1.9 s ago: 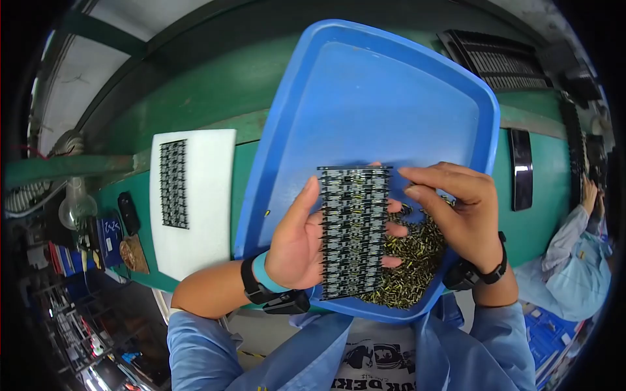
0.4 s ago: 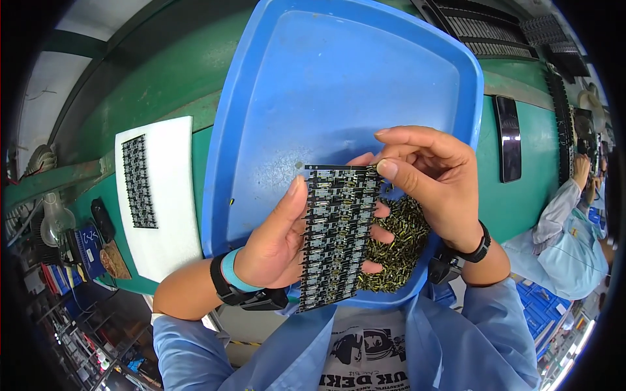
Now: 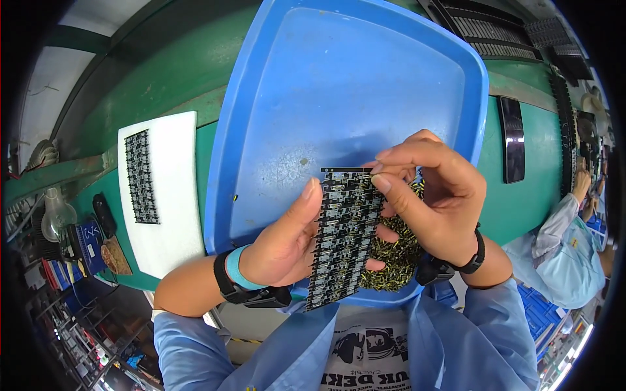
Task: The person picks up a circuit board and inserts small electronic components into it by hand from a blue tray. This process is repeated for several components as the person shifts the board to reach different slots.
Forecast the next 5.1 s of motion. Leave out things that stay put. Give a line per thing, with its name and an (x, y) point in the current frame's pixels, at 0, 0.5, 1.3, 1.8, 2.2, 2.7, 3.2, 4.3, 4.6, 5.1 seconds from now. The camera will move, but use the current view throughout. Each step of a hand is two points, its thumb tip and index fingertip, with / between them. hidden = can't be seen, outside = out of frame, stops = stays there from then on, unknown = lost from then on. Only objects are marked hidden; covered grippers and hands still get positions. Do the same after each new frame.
black circuit board panel: (345, 238) (347, 239) (347, 242) (339, 237) (337, 241) (342, 245) (341, 240) (346, 239) (334, 223) (337, 229)
small black and yellow capacitor: (372, 174) (370, 177) (370, 185) hidden hidden hidden hidden hidden hidden (396, 149)
left hand: (304, 166)/(381, 181) (312, 172)/(383, 185) (321, 180)/(384, 185) (294, 160)/(389, 188) (301, 161)/(391, 197) (312, 163)/(400, 211) (309, 162)/(397, 207) (319, 157)/(411, 200) (294, 149)/(390, 177) (298, 153)/(394, 185)
right hand: (383, 181)/(383, 156) (380, 186)/(383, 164) (383, 187)/(380, 171) (379, 172)/(379, 145) (365, 179)/(362, 171) (376, 177)/(359, 169) (377, 180)/(358, 168) (363, 53)/(358, 42) (381, 90)/(376, 88) (396, 155)/(392, 143)

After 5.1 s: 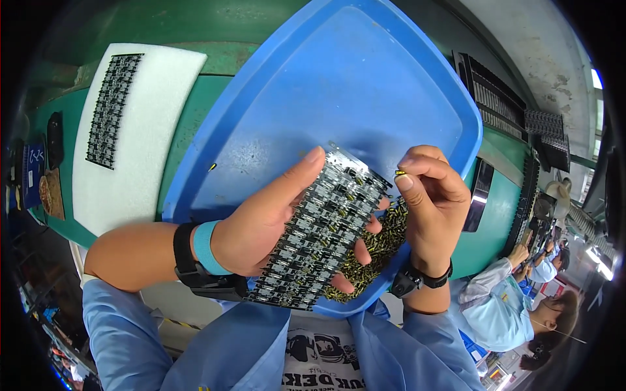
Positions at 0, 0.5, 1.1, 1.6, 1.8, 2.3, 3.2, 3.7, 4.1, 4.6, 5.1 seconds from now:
black circuit board panel: (321, 230) (324, 243) (324, 244) (324, 244) (323, 245) (325, 248) (332, 249) stops
small black and yellow capacitor: (400, 173) (377, 184) (378, 186) (379, 190) (377, 192) (375, 202) (387, 194) (385, 191) (387, 195) stops
left hand: (308, 142)/(383, 203) (322, 159)/(385, 220) (324, 160)/(385, 220) (326, 163)/(384, 215) (327, 160)/(384, 215) (333, 164)/(386, 221) (339, 165)/(386, 241) (337, 167)/(386, 231) (339, 168)/(386, 233) (336, 163)/(388, 225) (338, 164)/(386, 236)
right hand: (397, 178)/(399, 167) (380, 189)/(378, 177) (385, 193)/(382, 179) (382, 218)/(383, 186) (381, 222)/(385, 187) (376, 232)/(380, 199) (396, 196)/(398, 192) (387, 196)/(392, 183) (385, 206)/(402, 192) (392, 207)/(448, 198) (393, 209)/(431, 208)

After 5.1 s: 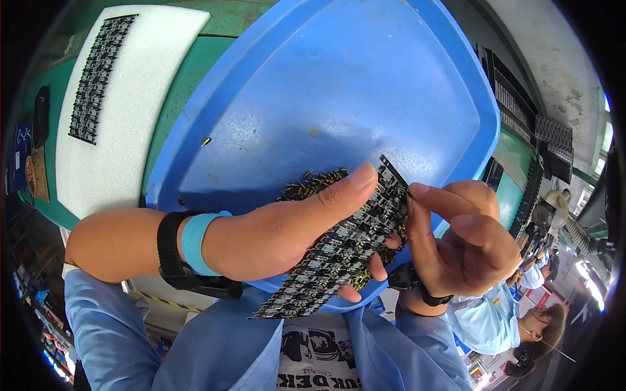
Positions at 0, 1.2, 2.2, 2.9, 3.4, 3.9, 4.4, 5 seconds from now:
right hand: (410, 204)/(462, 211) (412, 199)/(449, 231) (407, 196)/(442, 243) (394, 217)/(433, 236) (404, 205)/(442, 246) (407, 204)/(460, 215) (408, 203)/(456, 218) (408, 203)/(462, 207)

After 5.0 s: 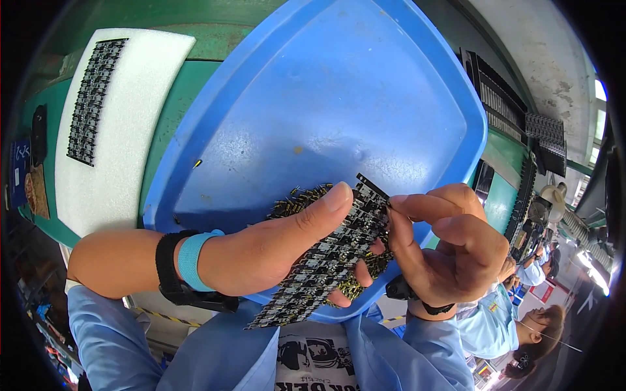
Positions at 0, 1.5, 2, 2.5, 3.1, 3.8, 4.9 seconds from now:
black circuit board panel: (331, 258) (328, 255) (328, 256) (322, 245) (325, 253) (339, 282) (324, 239)
small black and yellow capacitor: (198, 163) (198, 163) (198, 163) (198, 163) (198, 163) (202, 171) (408, 193)
left hand: (341, 173)/(389, 230) (342, 170)/(378, 239) (337, 171)/(381, 236) (319, 146)/(387, 218) (332, 151)/(394, 226) (360, 174)/(429, 266) (306, 137)/(390, 200)
right hand: (393, 215)/(442, 218) (393, 208)/(422, 215) (393, 208)/(421, 235) (404, 186)/(433, 168) (392, 182)/(403, 159) (233, 167)/(218, 152) (404, 197)/(415, 170)

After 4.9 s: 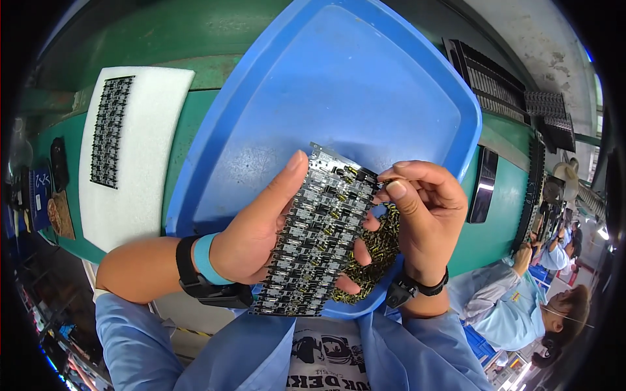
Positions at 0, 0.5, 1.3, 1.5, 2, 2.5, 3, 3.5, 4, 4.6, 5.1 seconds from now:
black circuit board panel: (319, 233) (319, 231) (322, 241) (322, 241) (328, 243) (325, 241) (322, 234) (308, 214) (306, 212) (309, 217) (315, 228)
small black and yellow capacitor: (385, 182) (380, 182) (353, 196) (348, 198) (344, 198) (350, 198) hidden hidden hidden hidden hidden
small black and yellow capacitor: hidden hidden hidden hidden hidden hidden hidden hidden (387, 192) (382, 188) (351, 203)
left hand: (293, 145)/(379, 193) (291, 143)/(373, 189) (304, 160)/(374, 209) (317, 159)/(376, 209) (318, 163)/(377, 207) (314, 156)/(378, 204) (296, 146)/(379, 193) (260, 124)/(368, 163) (254, 123)/(362, 158) (264, 128)/(364, 167) (278, 141)/(370, 190)
right hand: (392, 188)/(398, 162) (385, 190)/(397, 155) (366, 205)/(374, 193) (365, 205)/(373, 194) (366, 205)/(371, 197) (375, 216)/(365, 191) (380, 222)/(375, 187) (375, 230)/(373, 223) (382, 201)/(383, 187) (384, 193)/(383, 179) (359, 206)/(358, 192)

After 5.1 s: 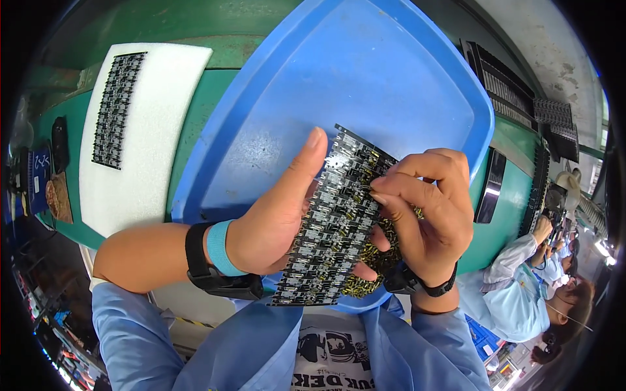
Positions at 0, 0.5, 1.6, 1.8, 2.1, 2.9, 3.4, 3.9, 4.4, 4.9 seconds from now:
black circuit board panel: (335, 217) (335, 221) (341, 216) (329, 202) (329, 202) (330, 203) (332, 210) (337, 209) (338, 213) (336, 215)
small black and yellow capacitor: hidden hidden hidden hidden hidden (396, 178) (393, 177) (389, 178) (378, 199) (361, 202)
left hand: (300, 124)/(390, 181) (320, 129)/(390, 185) (302, 119)/(394, 172) (286, 106)/(389, 154) (282, 107)/(384, 150) (289, 105)/(380, 153) (297, 112)/(381, 161) (303, 119)/(386, 163) (320, 122)/(395, 170) (321, 128)/(398, 169)
right hand: (379, 197)/(381, 181) (378, 212)/(374, 187) (394, 212)/(400, 179) (403, 203)/(409, 181) (401, 207)/(403, 193) (404, 184)/(409, 176) (403, 182)/(408, 174) (402, 183)/(403, 173) (387, 203)/(391, 191) (376, 220)/(370, 192)

